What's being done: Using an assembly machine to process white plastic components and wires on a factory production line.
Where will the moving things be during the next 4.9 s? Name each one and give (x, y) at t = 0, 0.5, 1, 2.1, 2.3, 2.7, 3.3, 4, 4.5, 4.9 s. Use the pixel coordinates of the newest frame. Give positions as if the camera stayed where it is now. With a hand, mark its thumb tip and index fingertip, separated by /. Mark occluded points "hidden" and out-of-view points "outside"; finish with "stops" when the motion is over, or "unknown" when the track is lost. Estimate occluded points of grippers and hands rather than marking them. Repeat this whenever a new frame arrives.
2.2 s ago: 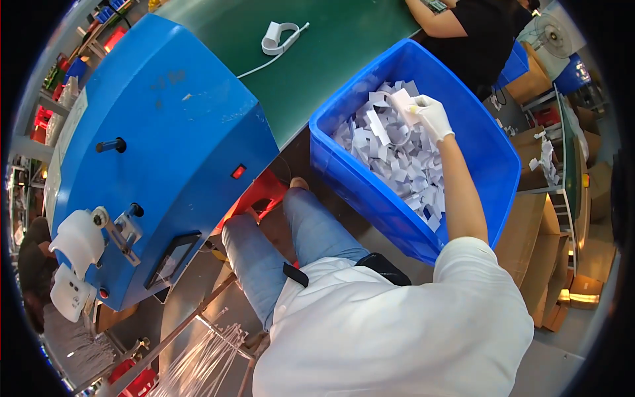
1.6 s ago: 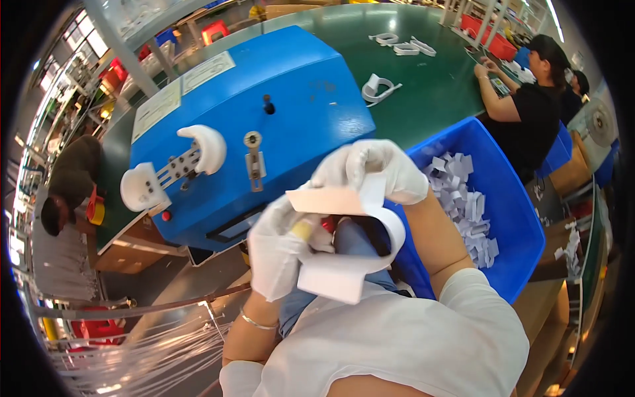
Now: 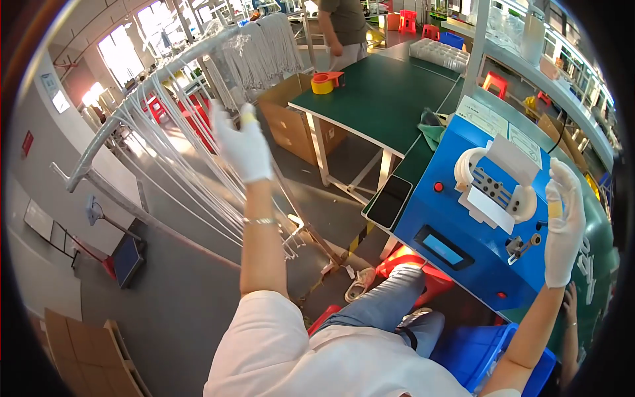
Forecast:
white cable: hidden (311, 121) (468, 274) (469, 319) (466, 334) (490, 337) (527, 358) (517, 315) (529, 269) (477, 208)
left hand: (247, 108)/(222, 103) (438, 306)/(443, 306) (304, 178)/(301, 194) (450, 161)/(450, 162) (452, 169)/(449, 166) (444, 176)/(436, 149) (441, 298)/(441, 299) (399, 311)/(405, 306) (439, 334)/(448, 332) (464, 250)/(479, 248)
right hand: (550, 185)/(552, 164) (414, 197)/(388, 169) (528, 310)/(514, 299) (537, 291)/(533, 291) (550, 291)/(544, 292) (572, 248)/(569, 250) (573, 291)/(567, 301) (555, 275)/(548, 285) (554, 271)/(545, 283) (549, 227)/(557, 230)

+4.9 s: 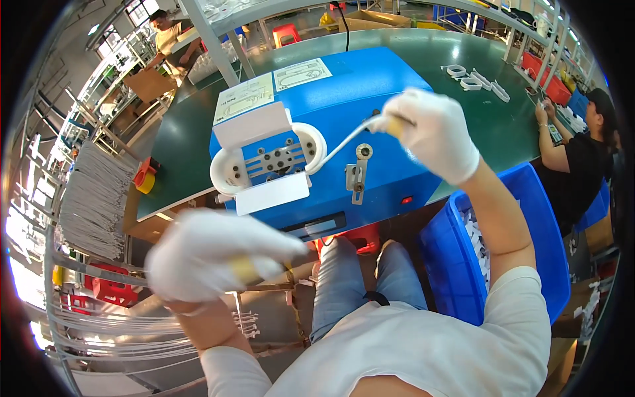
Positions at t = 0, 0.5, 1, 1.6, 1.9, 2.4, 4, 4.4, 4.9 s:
white paper cable holder: (266, 160) (266, 160) (266, 160) (281, 154) (289, 152) (296, 149) (459, 111) stops
white cable: (319, 159) (328, 129) (275, 127) (285, 120) (285, 122) (287, 120) (464, 119) stops
left hand: (273, 266)/(288, 248) (236, 106)/(277, 92) (207, 157)/(219, 143) (236, 148)/(237, 130) (246, 148)/(246, 121) (243, 140)/(239, 135) (299, 265)/(279, 196) (339, 250)/(326, 206) (408, 221)/(409, 200)
right hand: (373, 123)/(386, 115) (279, 79)/(274, 72) (294, 126)/(279, 123) (251, 106)/(258, 122) (269, 124)/(260, 123) (244, 127)/(266, 125) (495, 164)/(495, 156) (477, 209)/(480, 210) (475, 190)/(483, 182)

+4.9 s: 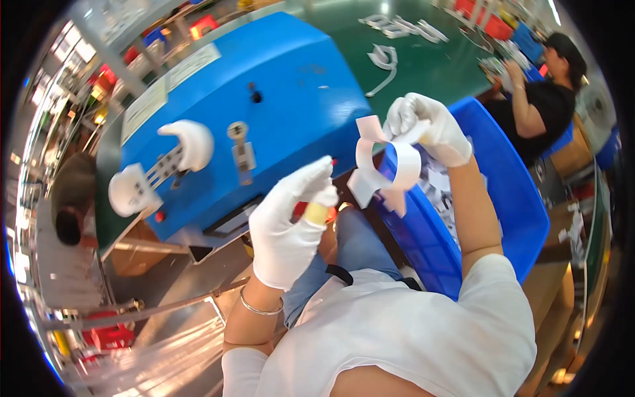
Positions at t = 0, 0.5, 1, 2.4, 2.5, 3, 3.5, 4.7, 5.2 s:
white paper cable holder: (385, 167) (196, 163) (152, 171) (158, 169) stops
white cable: hidden hidden hidden hidden (80, 292) (203, 268) (297, 273) (350, 209) (379, 229)
left hand: (324, 191)/(321, 167) (141, 243)/(178, 211) (115, 177)/(113, 167) (94, 333)/(95, 312) (205, 279)/(215, 262) (121, 357)/(143, 351) (242, 262)/(267, 262) (151, 207)/(136, 201) (193, 262)/(184, 239)
right hand: (404, 137)/(414, 126) (267, 212)/(255, 210) (198, 128)/(195, 98) (127, 209)/(118, 184) (103, 299)/(96, 259) (402, 116)/(354, 115) (330, 224)/(317, 198) (345, 43)/(347, 50) (390, 51)/(395, 64)

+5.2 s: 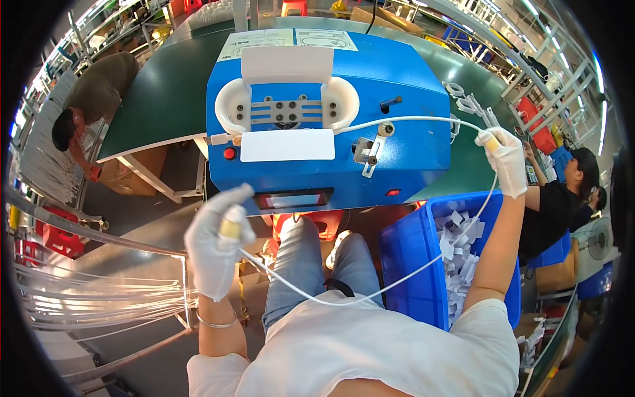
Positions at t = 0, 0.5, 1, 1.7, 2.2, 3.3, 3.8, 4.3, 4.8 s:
white paper cable holder: (288, 107) (288, 107) (288, 107) (288, 107) (288, 107) (289, 109) (294, 107) (298, 108) (301, 107)
white cable: (437, 258) (468, 198) (447, 166) (330, 130) (338, 93) (288, 81) (287, 79) stops
left hand: (244, 217)/(240, 189) (349, 266)/(356, 260) (329, 269)/(334, 262) (321, 274)/(331, 244) (282, 33)/(313, 34) (258, 85)/(263, 73) (261, 80)/(270, 50) (261, 80)/(265, 64) (216, 83)/(212, 61)
right hand: (482, 131)/(479, 142) (467, 145)/(468, 156) (448, 138)/(445, 150) (411, 126)/(416, 128) (357, 26)/(355, 21) (318, 82)/(315, 69) (302, 71)/(295, 67) (311, 79)/(308, 73) (292, 60)/(300, 68)

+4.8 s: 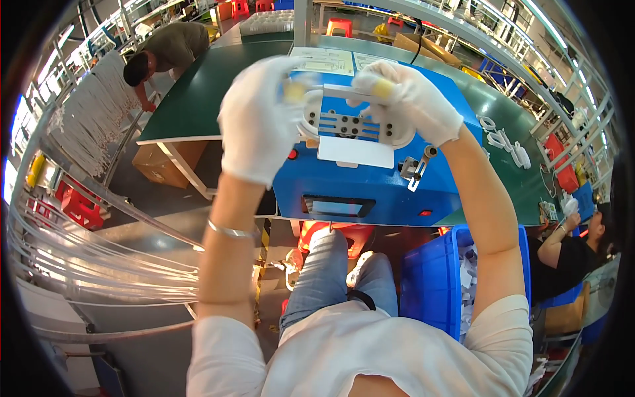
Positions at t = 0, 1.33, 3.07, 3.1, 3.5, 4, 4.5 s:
white paper cable holder: (355, 124) (477, 172) stops
white cable: (347, 94) (482, 187) stops
white paper cable holder: hidden hidden (476, 250) (476, 252) (485, 263) (482, 250) (490, 261)
left hand: (297, 89)/(296, 70) (356, 211)/(327, 147) (452, 261)/(456, 243) (456, 264)/(460, 245) (471, 291)/(473, 282) (473, 264)/(475, 262) (469, 297)/(473, 280)
right hand: (364, 83)/(365, 90) (488, 217)/(489, 213) (487, 246)/(485, 246) (489, 249)/(487, 248) (485, 267)/(489, 261) (486, 271)/(489, 275) (498, 276)/(496, 279)

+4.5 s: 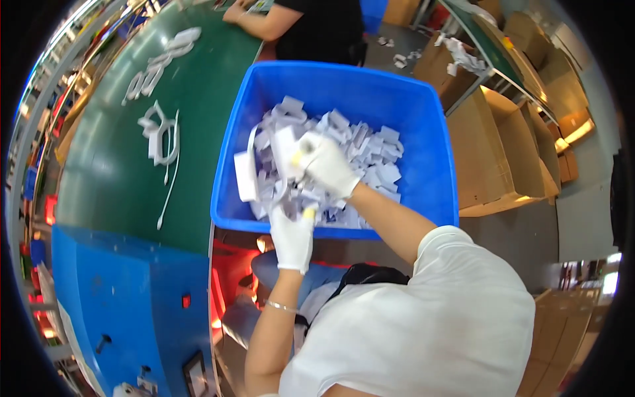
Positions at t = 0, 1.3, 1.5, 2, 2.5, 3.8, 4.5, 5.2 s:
white paper cable holder: hidden (350, 167) (347, 151) (152, 332) outside outside outside outside
left hand: (312, 207)/(290, 191) (248, 315)/(247, 307) (256, 296)/(260, 289) (173, 370)/(144, 355) unknown
right hand: (292, 155)/(297, 157) (360, 170)/(356, 168) (354, 141)/(346, 138) (231, 332)/(213, 357) outside outside/(87, 384) outside (155, 348)/(152, 355)

